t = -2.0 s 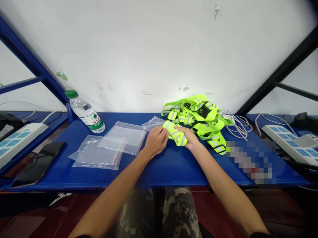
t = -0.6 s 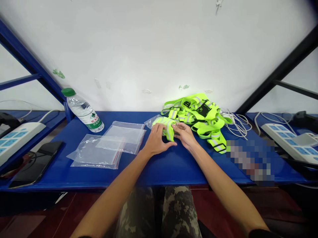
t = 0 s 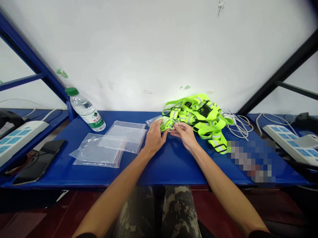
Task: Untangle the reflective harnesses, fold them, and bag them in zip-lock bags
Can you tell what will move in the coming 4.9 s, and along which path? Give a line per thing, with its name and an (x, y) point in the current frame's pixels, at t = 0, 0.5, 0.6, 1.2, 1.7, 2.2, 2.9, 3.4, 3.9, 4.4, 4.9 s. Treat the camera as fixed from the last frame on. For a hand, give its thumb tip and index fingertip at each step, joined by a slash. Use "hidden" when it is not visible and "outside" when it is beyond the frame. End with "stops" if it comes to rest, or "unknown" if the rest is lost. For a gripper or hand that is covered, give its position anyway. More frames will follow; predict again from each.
folded neon reflective harness: (165, 123) (159, 121) (161, 122) stops
left hand: (168, 130)/(165, 121) (155, 133)/(158, 134) (159, 134)/(159, 134) (158, 136)/(161, 137) (161, 143)/(165, 142) (164, 145)/(164, 144) (164, 144)/(163, 144) (166, 143)/(166, 141) (163, 144)/(165, 141) (161, 144)/(164, 144) (162, 143)/(163, 144)
right hand: (174, 125)/(174, 127) (169, 132)/(172, 130) (169, 132)/(173, 128) (176, 136)/(175, 136) (178, 140)/(175, 141) (180, 142)/(174, 140) (180, 141)/(175, 138) (177, 141)/(171, 137) (171, 144)/(166, 139) (174, 142)/(170, 138) (181, 138)/(178, 134)

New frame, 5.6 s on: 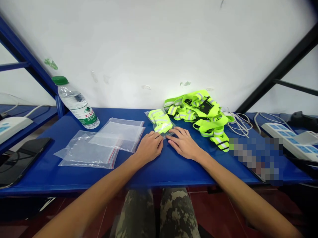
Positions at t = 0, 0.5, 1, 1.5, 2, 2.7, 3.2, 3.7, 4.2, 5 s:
folded neon reflective harness: (160, 120) (161, 121) (160, 122) (161, 122) (159, 120) (150, 110) (150, 111) (148, 111) (142, 111) (142, 111)
clear zip-lock bag: (160, 123) (161, 124) (161, 124) (162, 124) (159, 121) (151, 111) (152, 112) (149, 112) (141, 113) (141, 113)
neon reflective harness with black buckles: hidden hidden hidden hidden hidden (182, 105) (182, 105) (182, 105) (179, 104) (169, 111)
left hand: (163, 141)/(162, 142) (161, 140)/(160, 142) (160, 140)/(158, 144) (163, 141)/(161, 143) (167, 141)/(166, 137) (163, 123)/(161, 120) (157, 126)/(156, 126) (161, 119)/(159, 121) (167, 123)/(167, 117) (166, 114)/(152, 102)
right hand: (170, 142)/(166, 137) (173, 139)/(171, 135) (178, 135)/(177, 132) (178, 134)/(178, 131) (171, 127)/(166, 121) (179, 122)/(177, 118) (183, 119)/(183, 113) (179, 120)/(179, 113) (169, 117)/(168, 113) (171, 126)/(172, 111)

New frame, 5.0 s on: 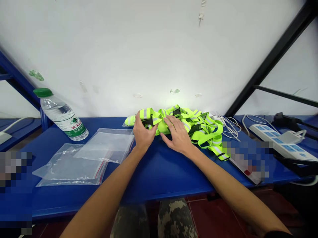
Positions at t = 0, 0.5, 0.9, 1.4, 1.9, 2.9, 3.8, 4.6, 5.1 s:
neon reflective harness with black buckles: (159, 119) (152, 117) (150, 113) (171, 107) (157, 117) (163, 118) (174, 85) (146, 99) (148, 112)
left hand: (157, 123)/(142, 111) (143, 111)/(122, 105) (127, 104)/(110, 103) (162, 126)/(150, 109) (143, 113)/(130, 108) (174, 128)/(159, 106) (142, 104)/(133, 96) (158, 83)/(149, 75) unknown
right hand: (163, 135)/(163, 119) (174, 125)/(176, 121) (187, 118)/(183, 115) (188, 92)/(187, 89) (172, 110)/(172, 111) (174, 85)/(162, 87) (206, 59)/(207, 50) (174, 113)/(177, 114) unknown

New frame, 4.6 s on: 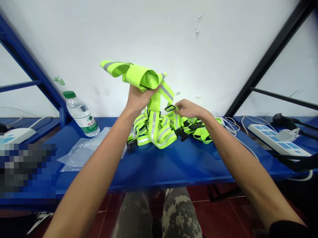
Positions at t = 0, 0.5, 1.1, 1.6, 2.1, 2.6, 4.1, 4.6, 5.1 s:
neon reflective harness with black buckles: (152, 99) (153, 110) (155, 122) (165, 112) (173, 120) (169, 111) (183, 106) (175, 113) (160, 125)

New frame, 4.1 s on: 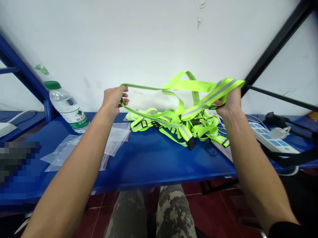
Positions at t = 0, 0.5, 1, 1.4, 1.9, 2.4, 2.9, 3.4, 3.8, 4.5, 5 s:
neon reflective harness with black buckles: (181, 102) (173, 109) (157, 122) (161, 119) (167, 119) (163, 127) (144, 116) (172, 106) (175, 110) (159, 115) (156, 115)
left hand: (129, 90)/(127, 92) (169, 120)/(167, 118) (149, 96)/(150, 97) (131, 82)/(143, 85) (142, 99)/(140, 90) (170, 110)/(170, 106) (98, 70)/(108, 67) (142, 103)/(144, 109) (174, 113)/(170, 102) (157, 88)/(154, 81) (139, 80)/(140, 85)
right hand: (224, 79)/(223, 90) (186, 79)/(183, 73) (161, 113)/(163, 111) (172, 110)/(173, 106) (187, 104)/(188, 102) (169, 111)/(164, 104) (184, 106)/(181, 103) (193, 60)/(192, 63) (181, 56)/(183, 59) (172, 98)/(168, 91) (181, 91)/(185, 92)

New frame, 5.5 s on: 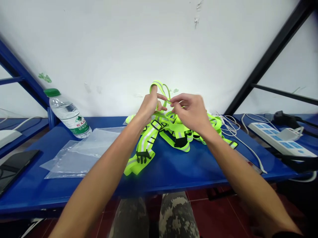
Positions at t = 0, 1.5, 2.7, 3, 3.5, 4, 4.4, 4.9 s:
neon reflective harness with black buckles: (159, 126) (170, 104) (154, 123) (153, 124) (160, 114) (157, 129) (164, 128) (168, 126)
left hand: (159, 80)/(167, 97) (145, 101)/(144, 97) (142, 101)/(144, 101) (134, 100)/(138, 103) (127, 107)/(124, 112) (174, 124)/(171, 112) (166, 104)/(161, 107) unknown

